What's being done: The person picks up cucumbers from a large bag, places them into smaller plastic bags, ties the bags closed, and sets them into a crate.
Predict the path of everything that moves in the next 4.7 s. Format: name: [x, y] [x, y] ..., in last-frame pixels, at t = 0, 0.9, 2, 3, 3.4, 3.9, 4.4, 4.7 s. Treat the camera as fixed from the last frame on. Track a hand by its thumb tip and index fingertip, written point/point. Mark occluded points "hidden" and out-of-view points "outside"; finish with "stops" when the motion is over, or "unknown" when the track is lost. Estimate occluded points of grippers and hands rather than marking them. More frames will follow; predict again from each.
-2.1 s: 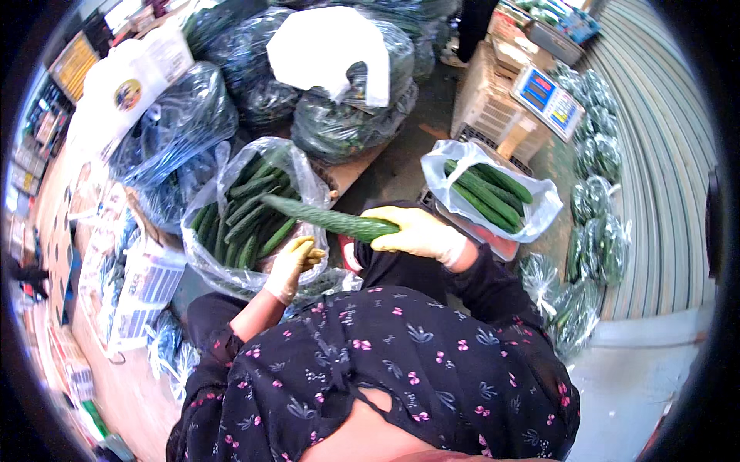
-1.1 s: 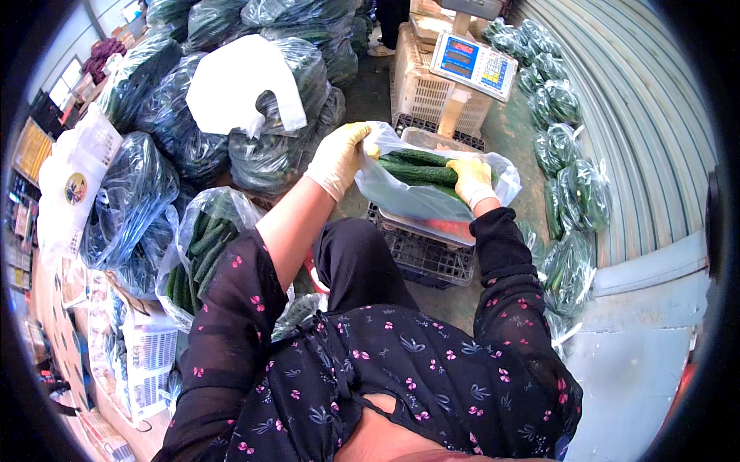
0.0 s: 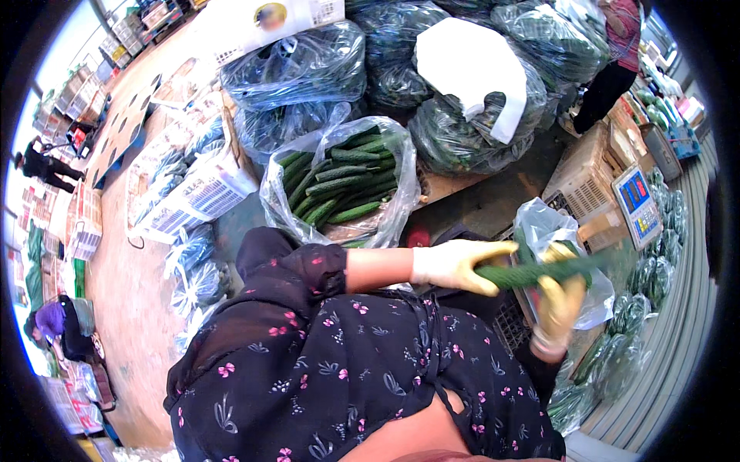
small translucent plastic bag of cucumbers: [560, 256] [560, 256] [357, 221] [207, 301] [262, 287] [221, 320] [205, 330] [221, 317]
long green cucumber: [541, 271] [577, 262] hidden hidden hidden hidden hidden hidden
left hand: [493, 296]/[512, 249] [530, 232]/[524, 188] [151, 61]/[201, 45] [294, 304]/[302, 290] [275, 292]/[271, 282] [245, 294]/[267, 288] [229, 270]/[231, 251] [231, 249]/[234, 234]
right hand: [545, 280]/[556, 246] [590, 312]/[623, 316] [570, 181]/[553, 118] [296, 286]/[244, 279] [363, 260]/[360, 252] [332, 286]/[312, 259] [301, 318]/[283, 308] [309, 311]/[295, 314]

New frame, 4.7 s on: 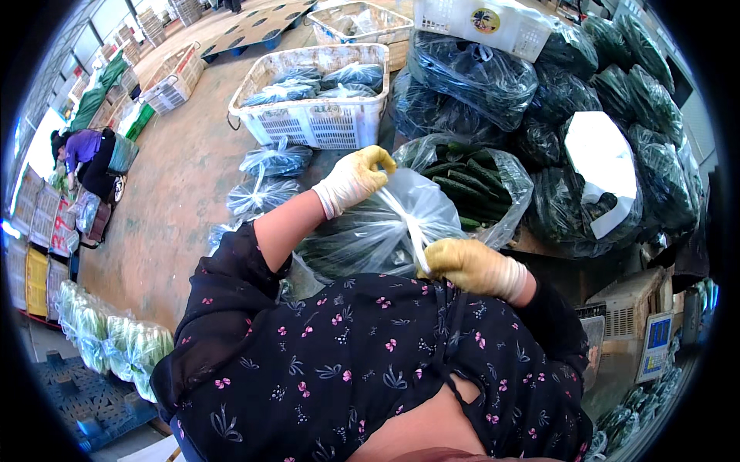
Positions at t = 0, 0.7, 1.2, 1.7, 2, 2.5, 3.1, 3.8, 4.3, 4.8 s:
small translucent plastic bag of cucumbers: [382, 231] [350, 233] [313, 206] [283, 91] [290, 44] [293, 76] stops
left hand: [383, 181]/[391, 171] [351, 206]/[354, 205] [311, 210]/[322, 203] [261, 75]/[266, 73] [265, 40]/[264, 41] [292, 85]/[277, 80] [305, 117]/[307, 112] [469, 187]/[472, 183] [475, 174]/[477, 173] [468, 171]/[470, 171]
right hand: [437, 273]/[422, 269] [422, 281]/[422, 270] [359, 219]/[339, 197] [437, 167]/[430, 168] [435, 188]/[431, 189] [439, 215]/[435, 216] [463, 220]/[461, 223] [546, 198]/[543, 203] [503, 23]/[510, 24] [495, 3]/[499, 1]

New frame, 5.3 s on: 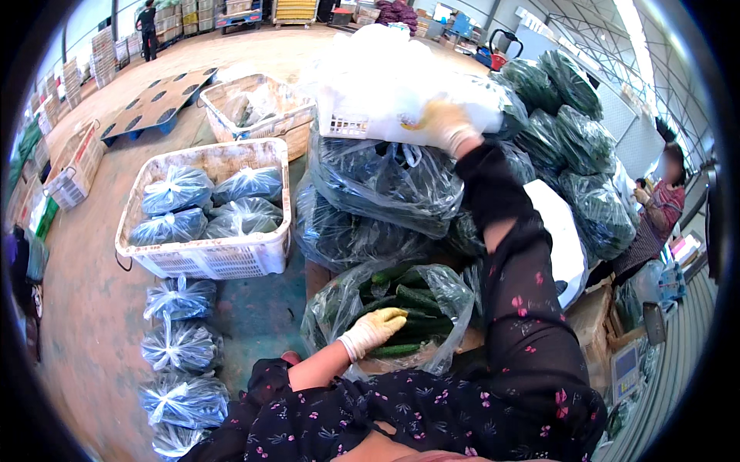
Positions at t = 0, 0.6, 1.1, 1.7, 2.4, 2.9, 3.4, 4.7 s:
small translucent plastic bag: [422, 102] [490, 328] [466, 396] [421, 418] [455, 403] [484, 370] [362, 415] [379, 408]
left hand: [407, 320]/[409, 313] [414, 329]/[407, 343] [440, 382]/[439, 386] [423, 410]/[425, 408] [446, 369]/[448, 359] [416, 433]/[423, 426] [357, 415]/[361, 421] [379, 405]/[386, 413]
right hand: [432, 129]/[439, 126] [540, 328]/[526, 313] [519, 370]/[508, 359] [444, 410]/[447, 407] [498, 377]/[503, 361] [541, 369]/[536, 351] [386, 425]/[387, 422] [421, 400]/[407, 395]

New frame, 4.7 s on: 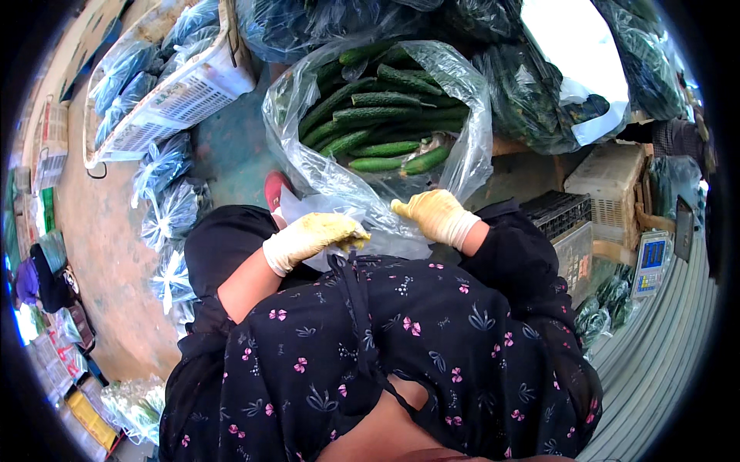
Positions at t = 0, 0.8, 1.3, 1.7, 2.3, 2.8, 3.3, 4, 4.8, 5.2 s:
small translucent plastic bag: [353, 231] [361, 224] [345, 220] [338, 217] [365, 229] [374, 258] [352, 250] [351, 225] [382, 233] [391, 244]
pair of green cucumbers: hidden hidden hidden [360, 126] [417, 125] [487, 215] [369, 224] [374, 231] [383, 243] [383, 243]
pair of green cucumbers: hidden hidden hidden hidden hidden hidden [374, 151] [373, 128] [387, 64] [435, 101]
left hand: [351, 226]/[364, 238] [359, 211]/[362, 233] [355, 206]/[372, 213] [353, 212]/[368, 219] [352, 203]/[371, 207] [315, 186]/[352, 164] [288, 212]/[314, 202] [359, 222]/[378, 211] [352, 213]/[374, 204] [339, 205]/[364, 200]
right hand: [419, 218]/[402, 210] [391, 119]/[389, 92] [402, 132]/[397, 125] [362, 147]/[350, 119] [436, 157]/[417, 139] [447, 223]/[406, 148] [408, 237]/[399, 207] [366, 133]/[356, 124] [404, 105]/[409, 76] [452, 126]/[402, 93]

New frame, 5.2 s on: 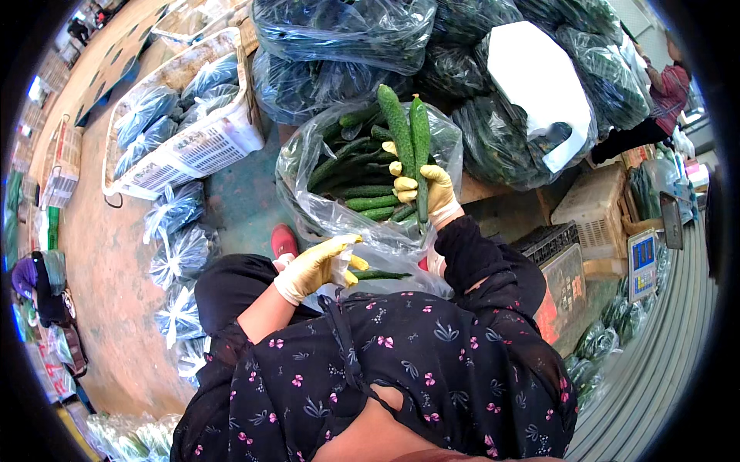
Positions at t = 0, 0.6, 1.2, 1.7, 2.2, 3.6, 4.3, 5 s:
small translucent plastic bag: [387, 275] [381, 281] [381, 273] [373, 261] [379, 259] [383, 278] [361, 259] [377, 273]
pair of green cucumbers: [410, 148] [397, 271] [377, 269] hidden hidden hidden hidden hidden
pair of green cucumbers: hidden [382, 208] [382, 208] [380, 203] [368, 193] [371, 269] hidden hidden
pair of green cucumbers: hidden hidden hidden hidden hidden [364, 181] [355, 171] [387, 199]
left hand: [342, 242]/[362, 239] [333, 250]/[351, 239] [343, 258]/[356, 247] [352, 256]/[362, 246] [350, 251]/[360, 241] [344, 260]/[361, 252] [358, 254]/[369, 244] [342, 241]/[359, 236]
right hand: [429, 169]/[388, 147] [420, 281]/[396, 261] [410, 253]/[408, 251] [391, 205]/[389, 191] [385, 193]/[374, 181] [374, 222]/[368, 226] [350, 169]/[350, 168] [409, 229]/[391, 227]

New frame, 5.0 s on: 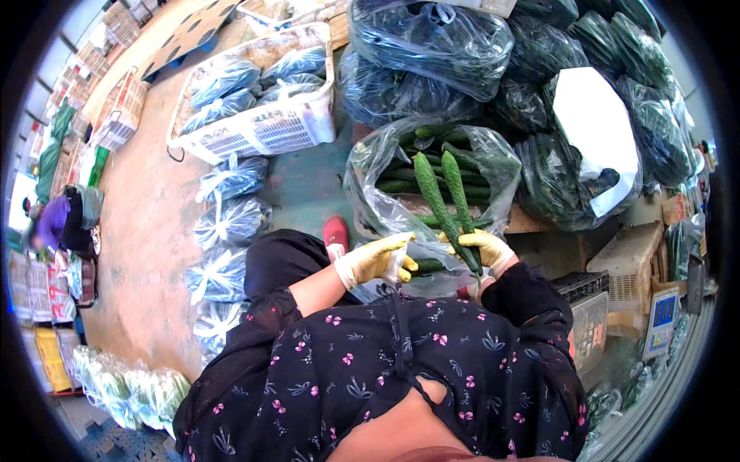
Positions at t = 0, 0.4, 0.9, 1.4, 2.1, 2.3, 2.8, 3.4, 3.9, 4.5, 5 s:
small translucent plastic bag: [425, 275] [412, 282] [402, 279] [430, 285] [421, 276] [421, 275] [423, 258] [422, 260] [434, 272] [437, 285] [433, 275]
pair of green cucumbers: [450, 208] [437, 256] [431, 278] [438, 285] [422, 266] [422, 266] hidden hidden hidden hidden hidden
pair of green cucumbers: hidden hidden hidden hidden [425, 192] [425, 192] [420, 184] [420, 191] [472, 217] [457, 286] [434, 270]
left hand: [401, 238]/[416, 239] [393, 232]/[406, 230] [403, 240]/[413, 236] [419, 280]/[432, 262] [367, 236]/[391, 237] [398, 252]/[411, 252] [416, 250]/[423, 247] [411, 251]/[421, 246] [396, 235]/[413, 234] [408, 270]/[420, 258] [382, 246]/[406, 246]
right hand: [462, 241]/[445, 237] [474, 282]/[466, 271] [461, 302]/[452, 300] [428, 289]/[420, 294] [477, 295]/[477, 285] [463, 284]/[457, 271] [419, 198]/[420, 187] [438, 208]/[435, 194] [499, 252]/[484, 234] [473, 300]/[468, 294] [469, 280]/[466, 278]

